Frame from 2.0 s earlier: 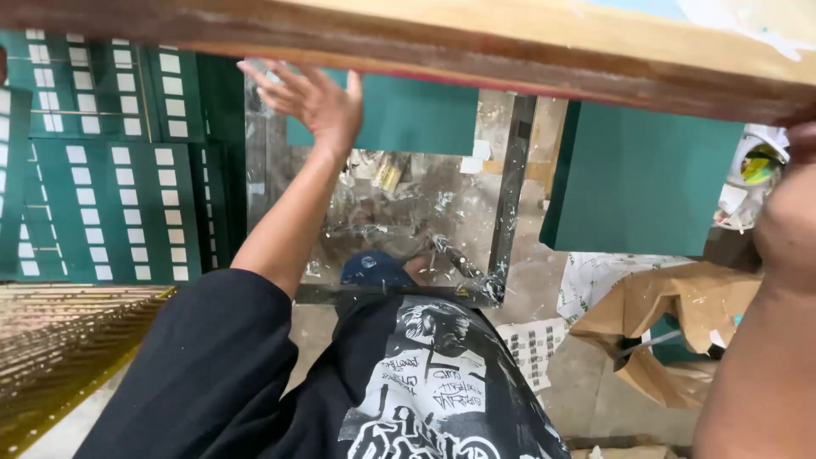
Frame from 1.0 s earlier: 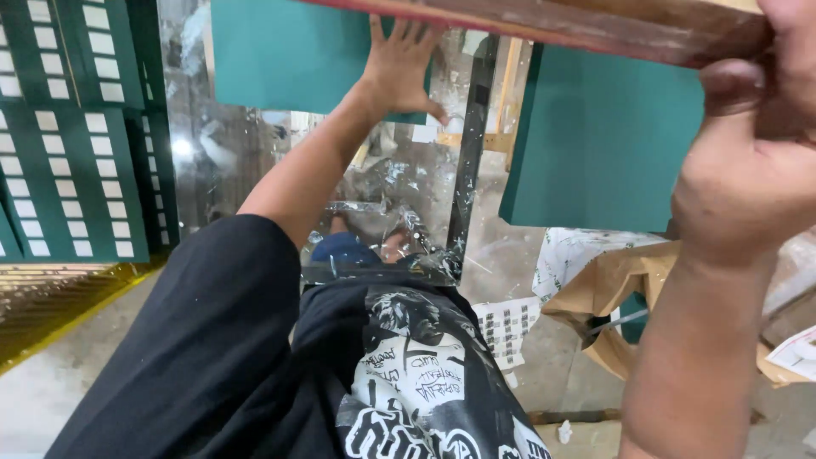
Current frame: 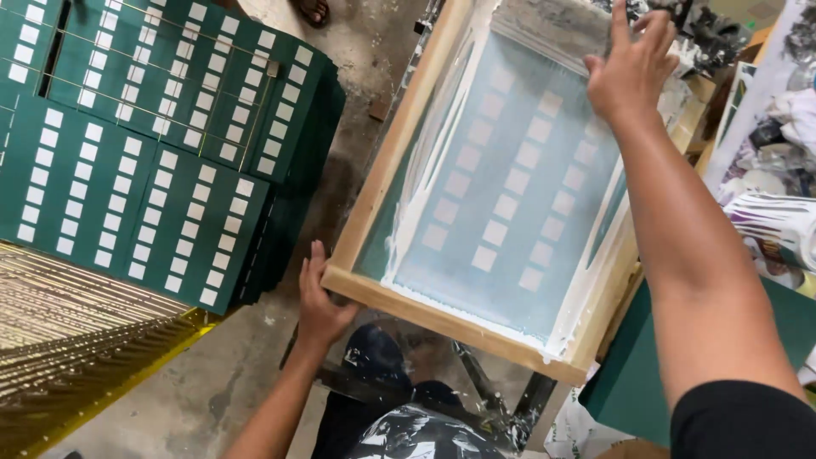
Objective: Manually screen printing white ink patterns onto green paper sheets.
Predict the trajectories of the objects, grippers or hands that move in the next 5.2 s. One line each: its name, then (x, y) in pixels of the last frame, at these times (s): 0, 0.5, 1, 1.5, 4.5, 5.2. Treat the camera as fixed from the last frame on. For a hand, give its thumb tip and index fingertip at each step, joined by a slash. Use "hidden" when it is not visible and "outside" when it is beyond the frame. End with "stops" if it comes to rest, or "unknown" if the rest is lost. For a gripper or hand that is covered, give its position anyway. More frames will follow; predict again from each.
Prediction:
wooden screen printing frame: (510, 179) (520, 165) (537, 180) (501, 202) hidden hidden
ink-covered squeegee: (574, 36) (598, 29) (506, 223) (483, 284) hidden hidden
green paper sheet: (637, 370) (637, 370) (637, 370) (637, 370) (620, 359) (470, 261)
left hand: (366, 294)/(327, 253) (371, 289)/(338, 257) (375, 281)/(344, 250) (382, 273)/(337, 241) (538, 333)/(520, 325) (485, 253)/(477, 224)
right hand: (588, 66)/(615, 13) (587, 46)/(585, 22) (505, 225)/(499, 214) (480, 287)/(484, 269) outside unknown

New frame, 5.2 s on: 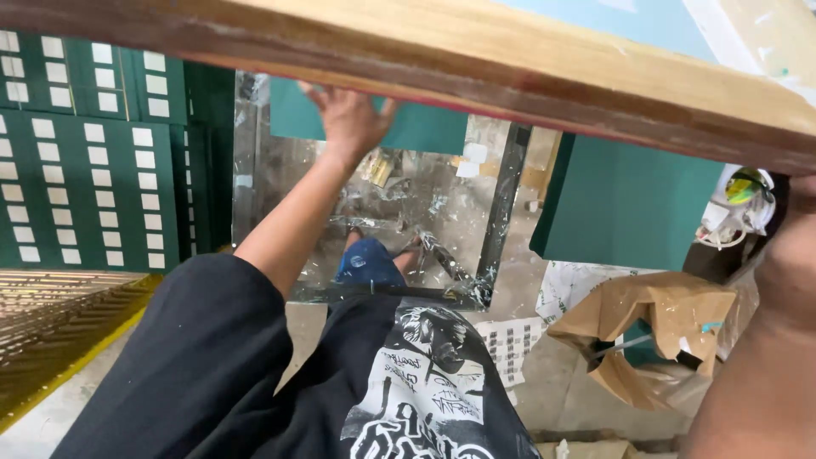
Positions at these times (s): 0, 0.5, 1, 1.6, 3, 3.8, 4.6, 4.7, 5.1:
wooden screen printing frame: hidden hidden (549, 10) outside outside outside outside outside outside
ink-covered squeegee: hidden hidden hidden hidden outside (375, 38) outside outside outside
green paper sheet: (383, 121) (354, 94) (326, 66) hidden outside stops
left hand: (392, 101)/(363, 60) (455, 127)/(451, 81) (433, 133)/(441, 52) (81, 122)/outside (237, 112)/(168, 76) (255, 112)/(184, 83) (268, 117)/(174, 79) (267, 117)/(171, 74) (265, 112)/(197, 81)

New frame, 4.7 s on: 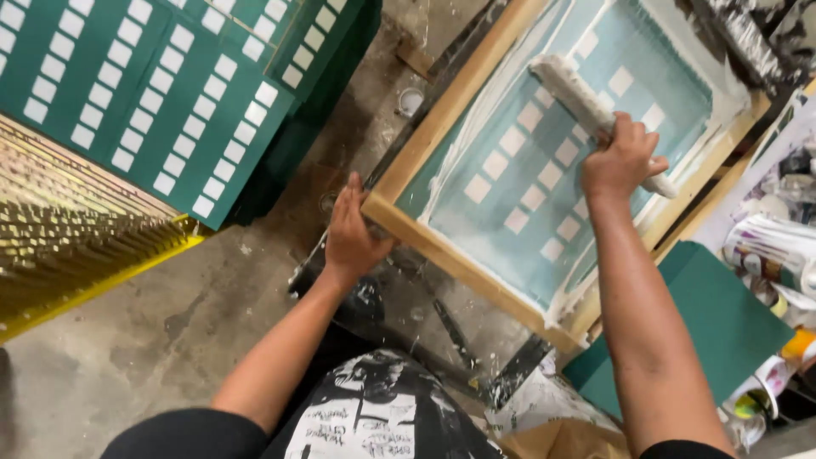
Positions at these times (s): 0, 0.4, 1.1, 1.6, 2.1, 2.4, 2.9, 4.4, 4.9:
wooden screen printing frame: (567, 147) (566, 121) (563, 142) (554, 157) (572, 158) (580, 146) (587, 120) hidden hidden
ink-covered squeegee: (602, 125) (631, 32) (570, 151) (515, 247) (529, 231) (592, 143) (681, 12) hidden hidden
green paper sheet: (714, 325) (714, 325) (714, 325) (714, 325) (714, 325) (714, 325) (714, 325) (612, 300) (605, 298)
left hand: (399, 234)/(352, 177) (401, 234)/(366, 190) (386, 228)/(354, 184) (402, 229)/(343, 174) (410, 233)/(368, 189) (405, 229)/(371, 190) (408, 219)/(378, 181) (556, 304)/(539, 287) (545, 284)/(543, 279)
right hand: (604, 136)/(613, 115) (639, 40)/(637, 27) (568, 162)/(570, 141) (517, 260)/(524, 242) (513, 236)/(539, 227) (574, 151)/(604, 139) (654, 26)/outside unknown

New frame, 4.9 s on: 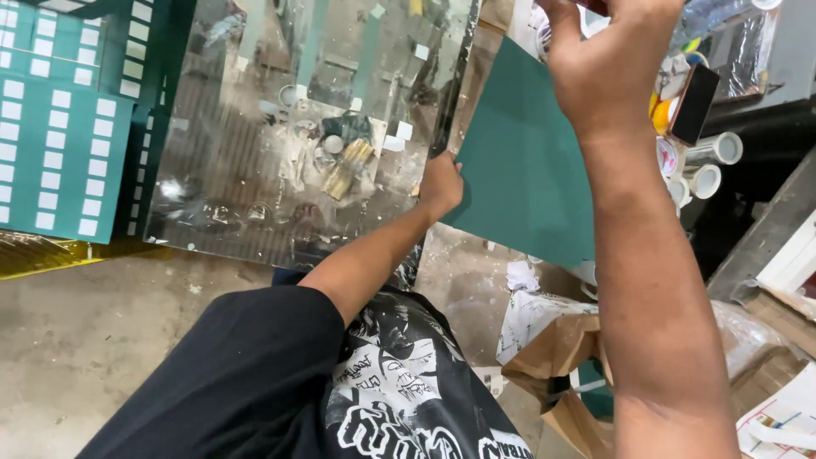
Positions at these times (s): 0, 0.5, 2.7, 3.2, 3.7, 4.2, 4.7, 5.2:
green paper sheet: (525, 159) (509, 145) outside stops
left hand: (459, 164)/(456, 162) (411, 127)/(412, 123) outside outside (209, 14)/outside (211, 28)/outside (226, 41)/outside (238, 39)/outside
right hand: (551, 5)/outside (572, 35)/outside (587, 238)/(599, 229) outside outside outside outside (332, 29)/outside

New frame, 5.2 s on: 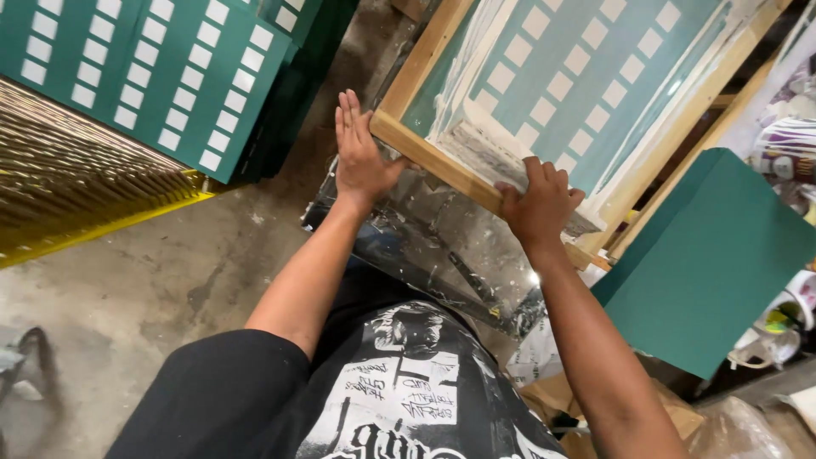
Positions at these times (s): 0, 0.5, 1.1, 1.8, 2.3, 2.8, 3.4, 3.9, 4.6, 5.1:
wooden screen printing frame: (567, 77) (558, 59) (567, 48) (672, 86) hidden hidden (624, 106) (587, 90) (654, 152) (705, 164)
ink-covered squeegee: (523, 172) (603, 34) outside hidden hidden hidden hidden hidden hidden hidden
green paper sheet: (708, 261) (708, 261) (708, 261) (708, 261) (645, 263) (628, 254) (470, 132) (455, 126) (435, 117) (543, 25)
left hand: (414, 161)/(368, 111) (390, 151)/(355, 107) (389, 165)/(350, 120) (483, 152)/(399, 15) (596, 291)/(570, 271) (562, 243)/(559, 236) (428, 78)/(427, 62) (491, 146)/(501, 113) (520, 204)/(543, 159) (459, 88)/outside
right hand: (502, 186)/(522, 165) (572, 49)/(596, 28) outside unknown

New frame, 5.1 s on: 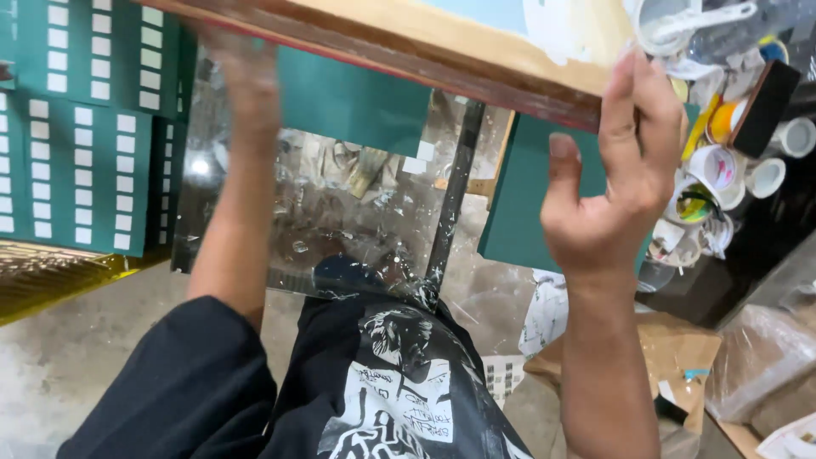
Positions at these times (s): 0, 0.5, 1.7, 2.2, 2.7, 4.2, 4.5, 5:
wooden screen printing frame: (446, 32) outside outside outside outside outside outside outside
ink-covered squeegee: hidden outside outside (337, 64) (325, 101) outside outside hidden
left hand: (265, 82)/(211, 10) (190, 133)/(109, 70) (223, 131)/(168, 96) (241, 155)/(178, 121) (253, 151)/(184, 123) (244, 126)/(184, 93) (220, 112)/(143, 71) outside
right hand: (558, 139)/(619, 76) (457, 198)/(463, 154) outside (375, 91)/(366, 71) (352, 126)/(357, 97) outside outside (442, 47)/(465, 20)

